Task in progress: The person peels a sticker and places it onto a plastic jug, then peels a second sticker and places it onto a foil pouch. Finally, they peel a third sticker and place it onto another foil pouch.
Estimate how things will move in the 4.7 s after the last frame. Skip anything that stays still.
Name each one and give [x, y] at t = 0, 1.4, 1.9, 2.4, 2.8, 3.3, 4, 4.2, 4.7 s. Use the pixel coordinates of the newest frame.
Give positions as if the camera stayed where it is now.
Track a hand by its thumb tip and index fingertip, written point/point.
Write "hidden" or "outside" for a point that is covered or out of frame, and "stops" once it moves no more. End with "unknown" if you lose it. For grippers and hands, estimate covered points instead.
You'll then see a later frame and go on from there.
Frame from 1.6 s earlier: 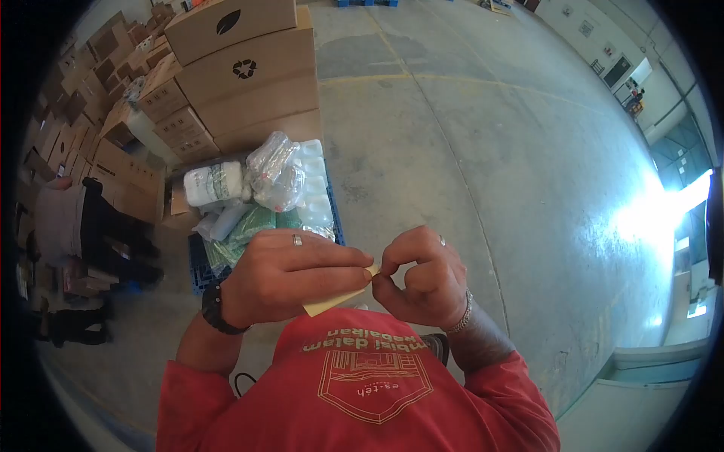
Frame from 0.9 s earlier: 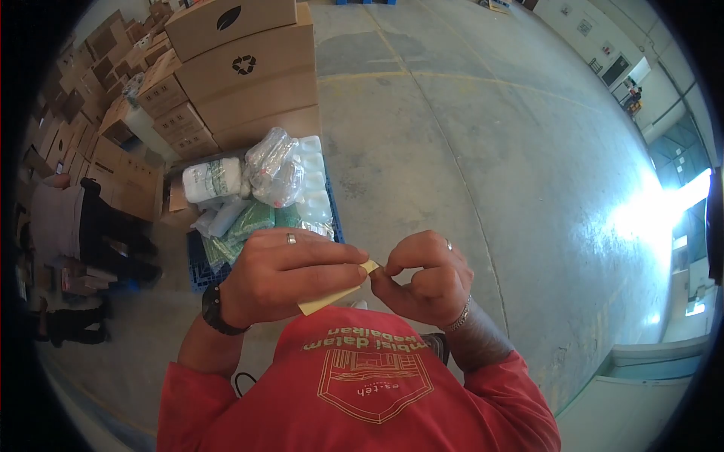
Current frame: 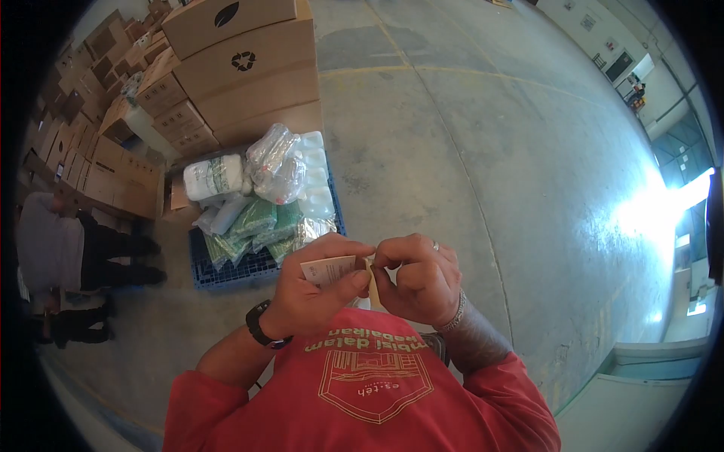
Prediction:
stack of white labels with yellow backing: [331, 271] [318, 235] [319, 225] [318, 223] [311, 222] [309, 221] [309, 217] [279, 184] [252, 180]
crumpled yellow backing paper: [374, 292] [328, 239] [328, 229] [327, 227] [322, 228] [318, 228] hidden hidden hidden
left hand: [364, 279]/[367, 258] [323, 233]/[322, 231] [323, 224]/[318, 217] [321, 221]/[313, 216] [316, 220]/[311, 218] [314, 220]/[310, 219] [314, 213]/[313, 215] [287, 180]/[280, 179] [258, 173]/[258, 178]
right hand: [375, 267]/[401, 278] [326, 220]/[329, 219] [325, 216]/[327, 215] [324, 216]/[326, 216] [329, 217]/[329, 216] [333, 215]/[333, 216] [339, 205]/[335, 210] [330, 185]/[330, 191] [288, 156]/[288, 158]

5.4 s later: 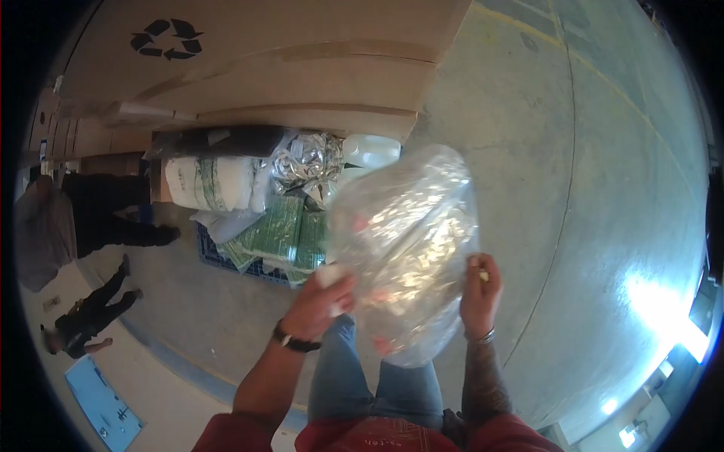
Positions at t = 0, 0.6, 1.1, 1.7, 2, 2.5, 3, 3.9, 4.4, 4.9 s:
stack of white labels with yellow backing: [333, 282] [449, 281] [425, 311] [375, 362] [367, 379] [363, 392] [357, 395] [353, 385] [351, 362] [317, 325]
clear plastic bag of bottles: [404, 254] [460, 214] stops
crumpled yellow backing paper: [483, 275] [509, 267] [476, 325] [437, 369] [440, 410] [433, 422] [431, 426] [427, 417] [414, 408] [438, 346]
white printed sticker: hidden hidden hidden hidden hidden hidden hidden hidden [374, 401] [392, 323]
left hand: [348, 277]/[351, 275] [459, 268]/[464, 270] [430, 306]/[436, 293] [386, 364]/[394, 344] [378, 380]/[389, 374] [372, 387]/[387, 388] [363, 389]/[380, 390] [366, 378]/[376, 373] [369, 373]/[383, 353] [340, 323]/[342, 309]
right hand: [469, 261]/[464, 261] [502, 259]/[501, 253] [452, 314]/[463, 299] [413, 360]/[418, 354] [410, 380]/[426, 390] [402, 389]/[420, 409] [395, 388]/[423, 415] [398, 372]/[419, 403] [386, 375]/[403, 392] [410, 334]/[410, 325]

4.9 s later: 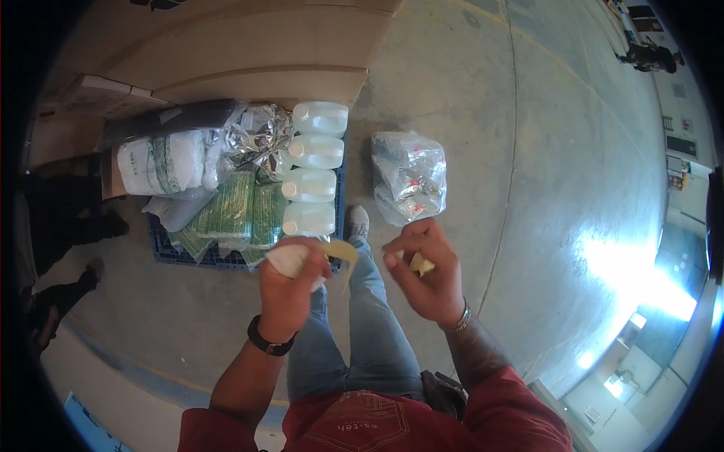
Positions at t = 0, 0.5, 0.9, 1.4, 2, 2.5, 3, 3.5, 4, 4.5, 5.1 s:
stack of white labels with yellow backing: [292, 263] [348, 278] [360, 272] [316, 197] [315, 160] [315, 105] [340, 54] [337, 54] [339, 57] [336, 57] [333, 58]
translucent plastic jug with white cap: [310, 185] [310, 185] [310, 185] [310, 185] [320, 185] [348, 118] [339, 100] stops
crumpled yellow backing paper: [422, 264] [375, 223] [385, 229] [430, 236] [429, 254] [406, 234] [375, 151] [359, 132] [364, 126] [360, 128] [327, 156]
white printed sticker: [371, 245] [370, 193] [384, 202] [414, 219] [407, 238] [379, 221] [349, 147] [332, 125] [334, 122] [331, 124] [348, 119]
left hand: [316, 256]/[316, 243] [366, 263]/[365, 254] [375, 272]/[378, 257] [327, 204]/[318, 180] [309, 209]/[309, 187] [331, 131]/[323, 117] [353, 79]/[339, 74] [354, 76]/[338, 80] [360, 79]/[344, 85] [350, 78]/[337, 83] [352, 82]/[341, 85]
right hand: [391, 258]/[390, 245] [389, 217]/[377, 208] [384, 213]/[386, 204] [422, 226]/[425, 227] [416, 246]/[418, 243] [394, 226]/[395, 222] [361, 151]/[367, 146] [337, 132]/[348, 128] [339, 123]/[359, 121] [348, 130]/[351, 122] [319, 157]/[310, 149]

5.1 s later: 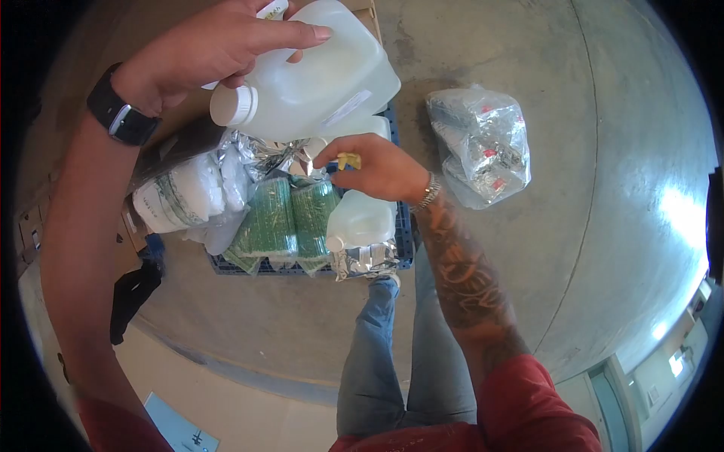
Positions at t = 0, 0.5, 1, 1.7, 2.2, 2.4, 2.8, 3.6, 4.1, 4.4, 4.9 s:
stack of white labels with yellow backing: [270, 12] [306, 142] [302, 285] [320, 286] [359, 216] [358, 224] [354, 251] [362, 341] [361, 369] [358, 384] [341, 399]
translucent plastic jug with white cap: [313, 75] [353, 109] [340, 195] [337, 208] [345, 192] [352, 180] [352, 189] stops
crumpled yellow backing paper: [348, 162] [488, 171] [489, 238] [474, 253] [481, 259] [477, 258] [448, 252] [437, 332] [465, 368] [465, 401] [441, 415]
left hand: [326, 40]/[314, 52] [342, 179]/[330, 135] [330, 320]/[325, 247] [342, 311]/[335, 250] [375, 228]/[352, 202] [390, 209]/[366, 188] [339, 208]/[385, 210] [372, 332]/[385, 301] [379, 364]/[393, 350] [376, 379]/[387, 370] [359, 390]/[371, 387]
right hand: [335, 167]/[320, 158] [474, 167]/[471, 158] [478, 234]/[476, 228] [463, 250]/[464, 245] [468, 259]/[471, 252] [466, 257]/[470, 248] [420, 251]/[429, 237] [401, 321]/[406, 308] [416, 345]/[436, 354] [414, 363]/[449, 398] [399, 379]/[415, 406]

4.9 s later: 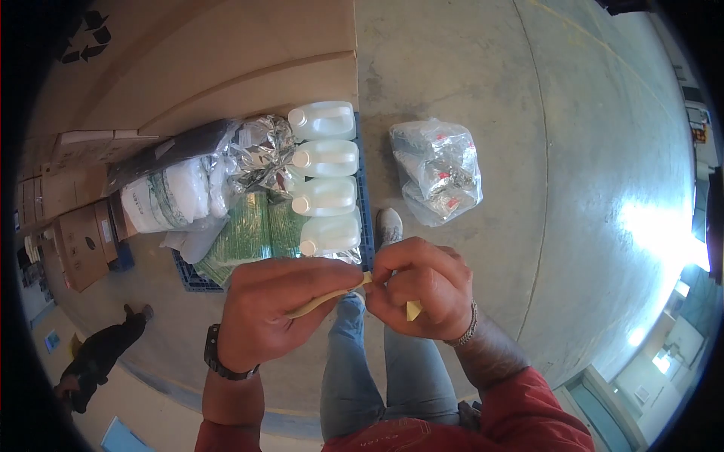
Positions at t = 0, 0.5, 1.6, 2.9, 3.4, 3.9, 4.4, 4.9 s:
stack of white labels with yellow backing: [328, 297] [319, 305] [318, 305] [296, 267] [248, 261] [362, 264] [351, 213] [344, 181]
crumpled yellow backing paper: [413, 310] [420, 312] [415, 313] [398, 275] [404, 246] [391, 231] [473, 213] [484, 205]
white printed sticker: hidden hidden hidden [346, 293] [386, 177] [386, 178] [449, 188] [463, 180]
left hand: [342, 294]/[354, 272] [325, 296]/[345, 277] [333, 302]/[345, 279] [343, 270]/[344, 258] [245, 233]/[246, 226] [378, 250]/[372, 243] [336, 164]/[343, 173] [342, 178]/[340, 172]
right hand: [374, 286]/[389, 287] [365, 283]/[398, 288] [362, 284]/[391, 289] [364, 269]/[365, 253] [407, 210]/[402, 199] [400, 213]/[397, 196] [455, 200]/[463, 196] [470, 194]/[474, 190]

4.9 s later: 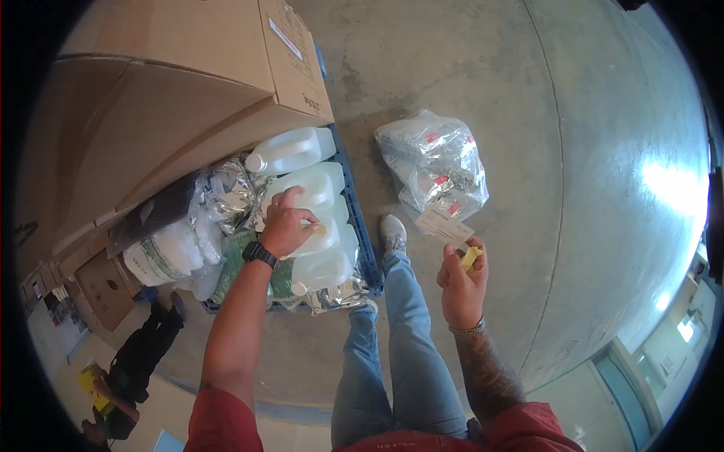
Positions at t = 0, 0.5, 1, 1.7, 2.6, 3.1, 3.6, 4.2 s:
stack of white labels with yellow backing: [317, 228] [305, 235] outside outside outside outside [229, 400] [289, 260]
translucent plastic jug with white cap: [311, 186] [309, 192] [239, 404] outside outside outside [233, 366] [298, 204]
crumpled yellow backing paper: [469, 258] [460, 292] [377, 405] [312, 448] [353, 391] [315, 427] [393, 377] hidden
white printed sticker: [445, 227] [423, 265] [343, 411] outside outside outside [268, 393] hidden
left hand: [314, 225]/[311, 219] [310, 243]/[303, 232] outside outside outside outside [229, 407]/[226, 383] [297, 259]/[296, 248]
right hand: [452, 247]/[459, 236] [444, 280]/[445, 273] [347, 419]/[344, 403] outside/[298, 449] [333, 401]/[312, 395] [307, 425]/[293, 420] [383, 375]/[379, 369] [432, 316]/[423, 314]

